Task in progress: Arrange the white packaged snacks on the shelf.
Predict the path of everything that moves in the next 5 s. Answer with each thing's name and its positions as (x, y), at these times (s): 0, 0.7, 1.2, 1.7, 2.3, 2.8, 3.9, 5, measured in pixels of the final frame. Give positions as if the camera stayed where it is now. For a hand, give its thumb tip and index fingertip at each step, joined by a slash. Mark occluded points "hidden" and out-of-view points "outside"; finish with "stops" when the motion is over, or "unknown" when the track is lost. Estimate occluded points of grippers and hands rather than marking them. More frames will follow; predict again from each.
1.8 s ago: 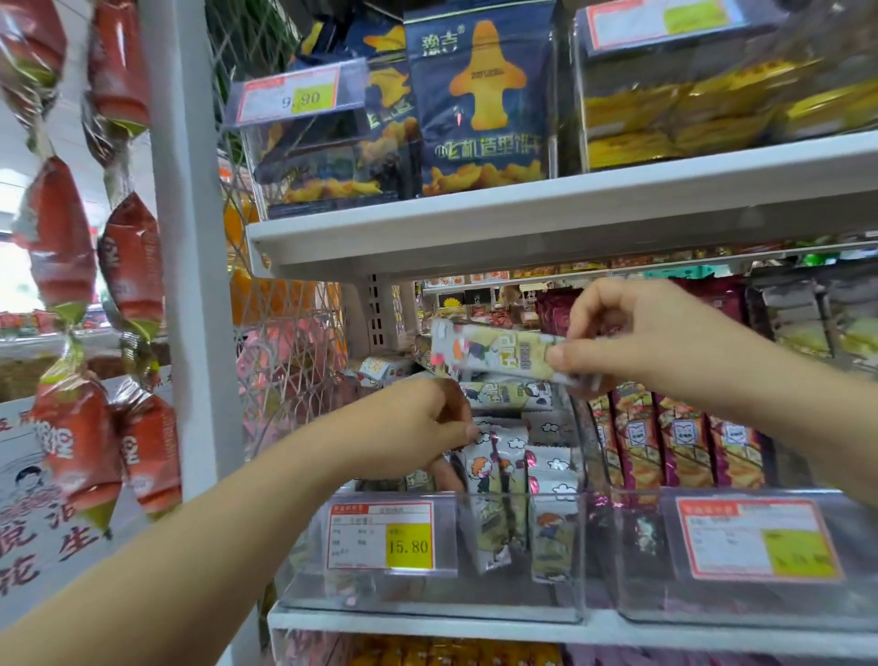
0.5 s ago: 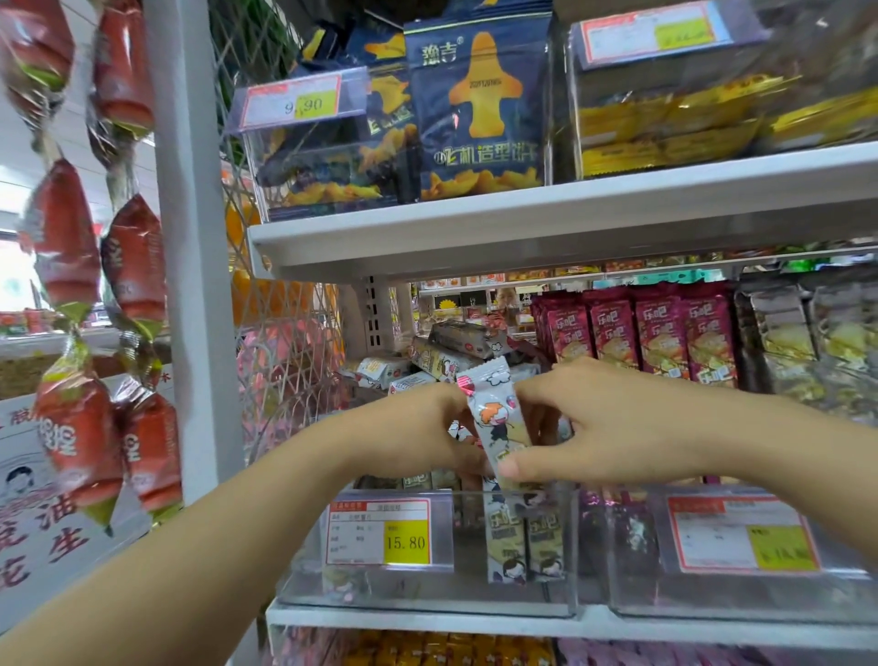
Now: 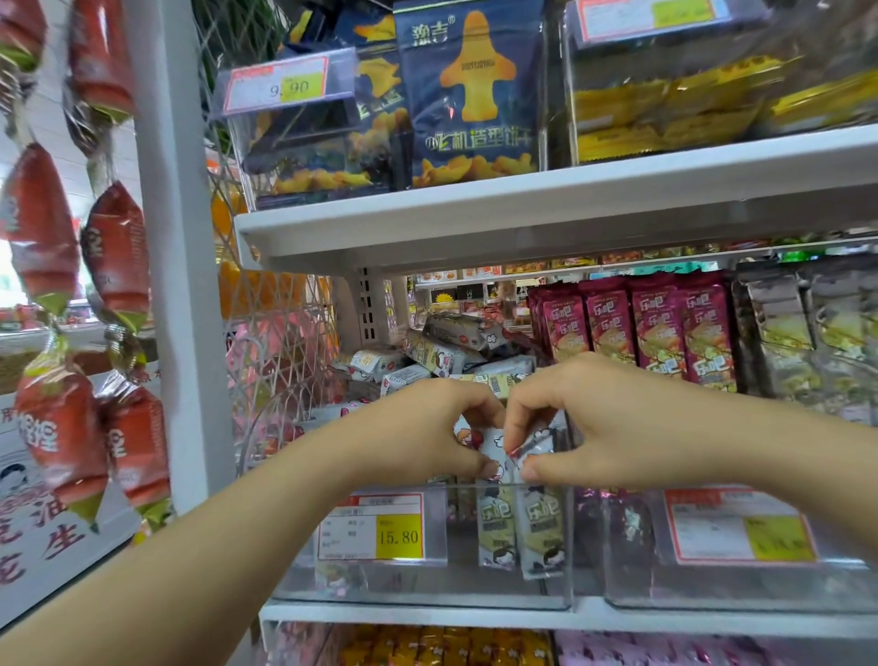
white cartoon snack packet: (540, 505) (540, 519) (542, 529) stops
white cartoon snack packet: (499, 373) (499, 373) (483, 385) (499, 330) (493, 511) (493, 530) stops
white cartoon snack packet: hidden hidden hidden hidden hidden hidden (380, 371) (319, 392)
left hand: (499, 467)/(507, 432) (498, 467)/(505, 420) (490, 461)/(474, 430) (492, 459)/(481, 432) (461, 443)/(477, 446) (445, 431)/(464, 417) (272, 470)/(330, 441) (268, 459)/(295, 363)
right hand: (502, 476)/(501, 458) (508, 427)/(495, 433) (477, 390)/(468, 359) (488, 323)/(466, 245) (447, 471)/(475, 456) (453, 443)/(447, 454) (389, 380)/(371, 356) (347, 393)/(334, 347)

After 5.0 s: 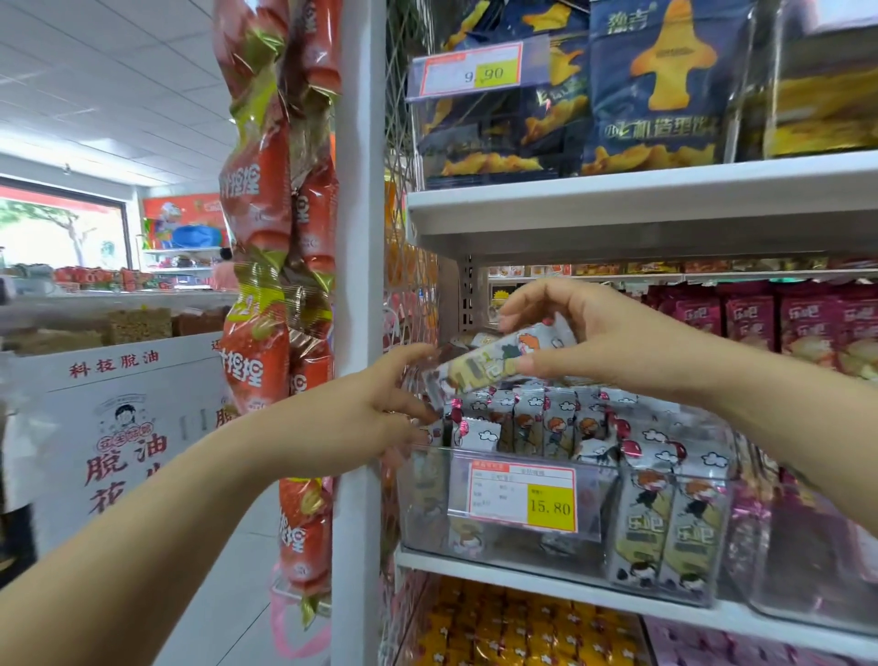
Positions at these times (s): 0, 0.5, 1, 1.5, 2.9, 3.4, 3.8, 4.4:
white cartoon snack packet: (499, 360) (458, 372) (430, 378) (422, 480) (433, 488) stops
white cartoon snack packet: hidden hidden hidden hidden hidden (526, 362) (529, 359) (551, 405)
left hand: (421, 419)/(445, 335) (400, 431)/(444, 336) (398, 420)/(435, 307) (399, 424)/(450, 357) (424, 448)/(440, 447) (388, 469)/(435, 451) (387, 439)/(422, 404) (429, 428)/(451, 396)
right hand: (509, 366)/(496, 321) (458, 361)/(466, 302) (437, 358)/(440, 311) (424, 434)/(432, 423) (555, 448)/(548, 452) (526, 293)/(530, 321) (533, 335)/(528, 336) (535, 395)/(528, 365)

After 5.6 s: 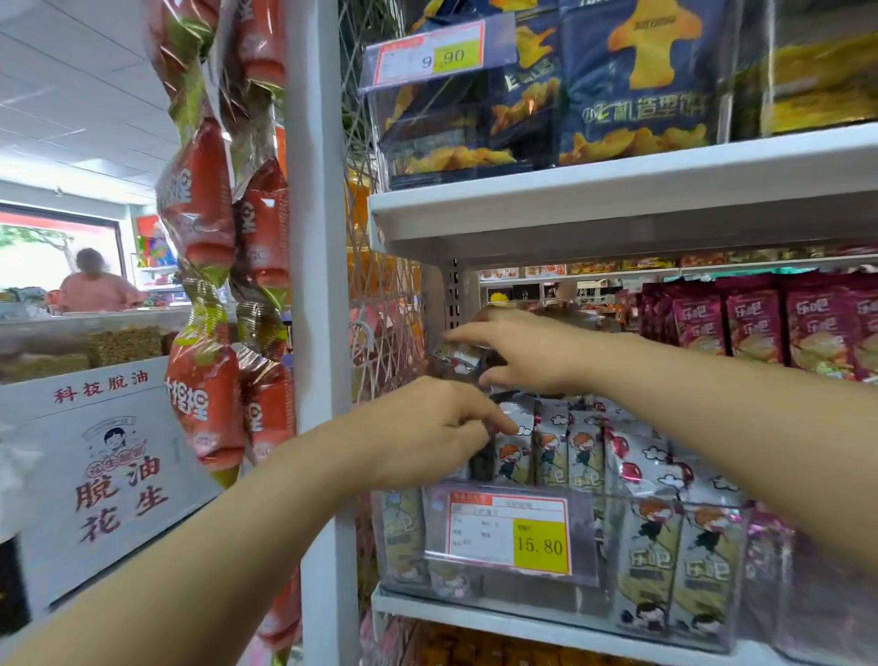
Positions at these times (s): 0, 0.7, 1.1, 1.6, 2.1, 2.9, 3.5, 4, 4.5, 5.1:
white cartoon snack packet: (466, 361) (513, 339) (521, 423) (498, 455) (500, 462) hidden hidden hidden hidden hidden
white cartoon snack packet: hidden hidden hidden (565, 331) (563, 330) (550, 406) (545, 448) (506, 498) (502, 527) (502, 527)
left hand: (483, 421)/(526, 425) (473, 418)/(504, 421) (465, 411)/(498, 378) (461, 432)/(503, 432) (462, 434)/(504, 433) (462, 440)/(498, 444) (461, 438)/(501, 432) (458, 444)/(483, 430) (469, 457)/(489, 451) (463, 460)/(486, 445)
right hand: (474, 376)/(439, 324) (518, 310)/(501, 282) (516, 411)/(504, 380) (501, 470)/(506, 437) (575, 344)/(561, 310) (532, 342)/(528, 342) (560, 438)/(528, 420) (485, 475)/(500, 452) (519, 405)/(508, 408) (493, 381)/(471, 380)

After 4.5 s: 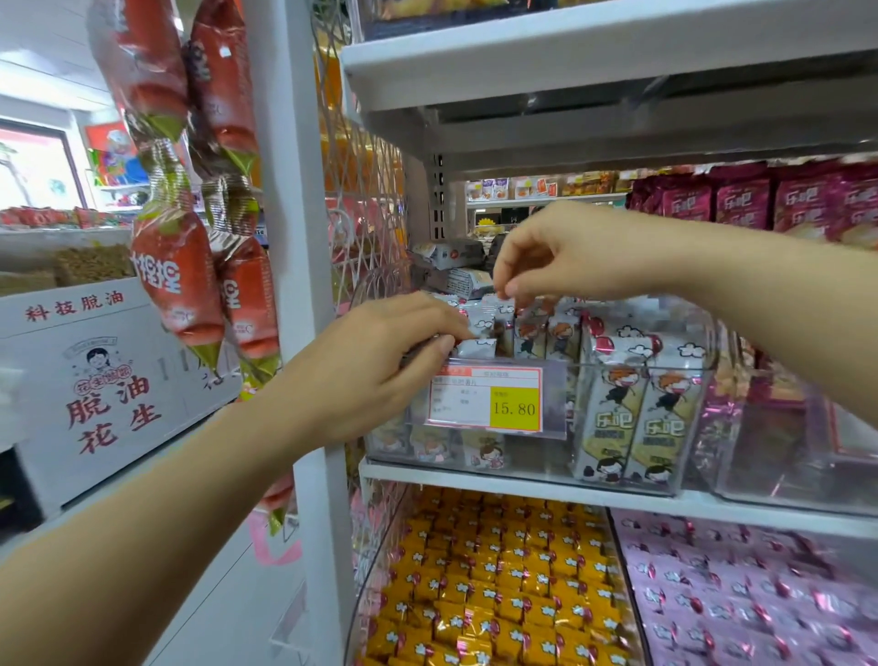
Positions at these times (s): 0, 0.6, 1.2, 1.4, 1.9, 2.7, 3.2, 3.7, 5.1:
white cartoon snack packet: (471, 282) (463, 281) (531, 227) (541, 238) (514, 342) (519, 341) (515, 340) hidden hidden
white cartoon snack packet: hidden hidden hidden (481, 282) (481, 282) (483, 267) (489, 224) (520, 296) (520, 346)
left hand: (450, 334)/(470, 334) (444, 336)/(468, 329) (446, 335)/(468, 329) (449, 335)/(470, 329) (467, 322)/(485, 310) (468, 267)/(474, 258) (465, 209)/(457, 184) (521, 278)/(514, 259) (517, 323)/(509, 332)
right hand: (501, 291)/(491, 294) (477, 275)/(455, 278) (529, 203)/(519, 173) (528, 203)/(526, 176) (500, 332)/(505, 315) (517, 320)/(512, 300) (522, 256)/(533, 206) (552, 279)/(543, 255) (547, 217)/(544, 204)

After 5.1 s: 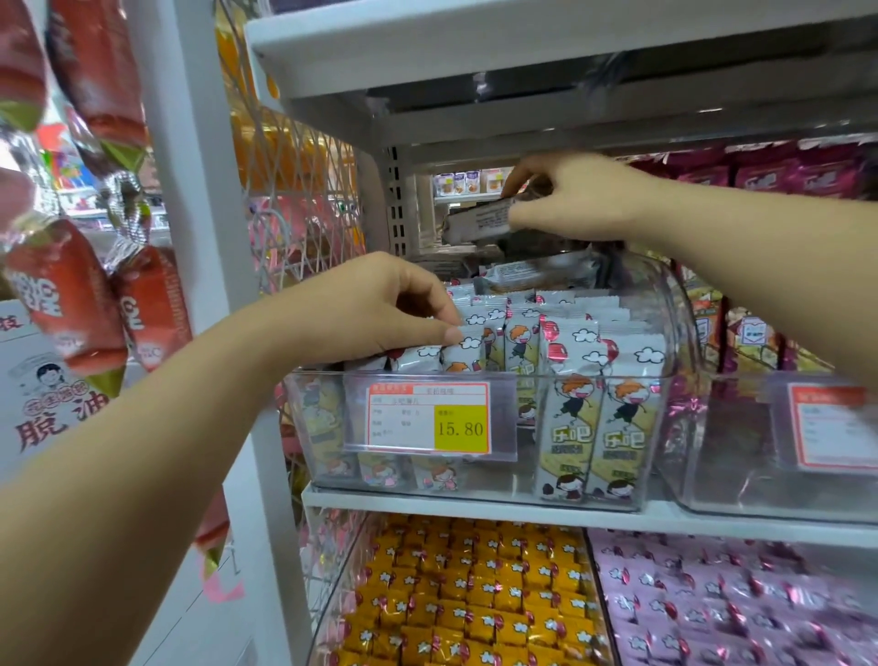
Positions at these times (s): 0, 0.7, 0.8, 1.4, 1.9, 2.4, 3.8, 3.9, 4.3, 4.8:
white cartoon snack packet: (480, 221) (492, 228) (489, 226) (473, 291) (476, 415) stops
white cartoon snack packet: hidden (538, 238) (538, 233) (518, 330) (504, 373) (521, 383) hidden hidden hidden hidden
white cartoon snack packet: hidden hidden hidden hidden hidden (538, 272) (543, 190) (552, 198) (553, 215) (525, 368)
left hand: (466, 329)/(458, 338) (489, 240)/(493, 183) (485, 238)/(490, 170) (489, 308)/(493, 221) (469, 351)/(469, 358) (457, 274)/(466, 284) (488, 249)/(487, 234) (520, 317)/(505, 324) (514, 315)/(502, 317) (500, 299)/(512, 299)
right hand: (499, 211)/(497, 197) (476, 157)/(539, 189) (474, 164)/(522, 192) (499, 310)/(501, 278) (476, 330)/(489, 325) (541, 249)/(529, 222) (520, 179)/(512, 63) (527, 177)/(520, 81) (540, 176)/(548, 118) (500, 342)/(515, 313)

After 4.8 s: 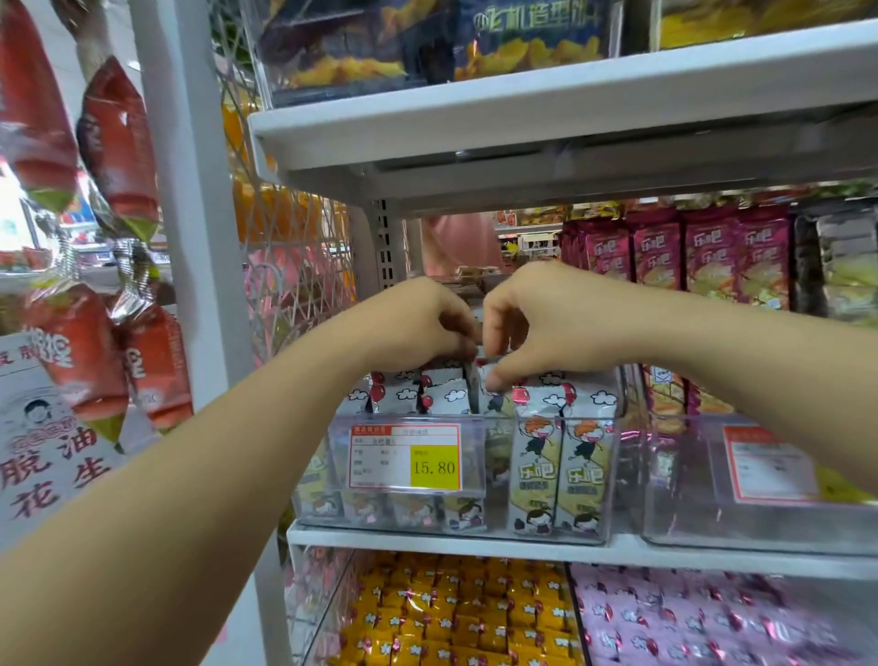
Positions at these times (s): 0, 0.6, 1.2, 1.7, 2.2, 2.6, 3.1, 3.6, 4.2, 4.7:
white cartoon snack packet: hidden (505, 287) (505, 287) (497, 288) (488, 260) (494, 302) (494, 267) (488, 243) (492, 368) (489, 455)
white cartoon snack packet: hidden hidden hidden (444, 303) (425, 277) (428, 324) (410, 332) (414, 320) stops
white cartoon snack packet: hidden (504, 317) (504, 317) (500, 317) (504, 292) (505, 337) (507, 330) stops
left hand: (475, 344)/(487, 343) (435, 321)/(450, 320) (438, 300)/(460, 276) (432, 310)/(445, 288) (428, 272)/(438, 255) (425, 330)/(457, 298) (451, 315)/(435, 270) (453, 293)/(454, 252) (441, 378)/(449, 382) (452, 380)/(467, 378)
right hand: (473, 385)/(486, 359) (519, 285)/(503, 283) (503, 320)/(479, 280) (499, 330)/(471, 290) (481, 316)/(462, 284) (481, 345)/(439, 300) (522, 284)/(475, 237) (487, 249)/(482, 165) (468, 358)/(462, 298) (467, 381)/(491, 417)

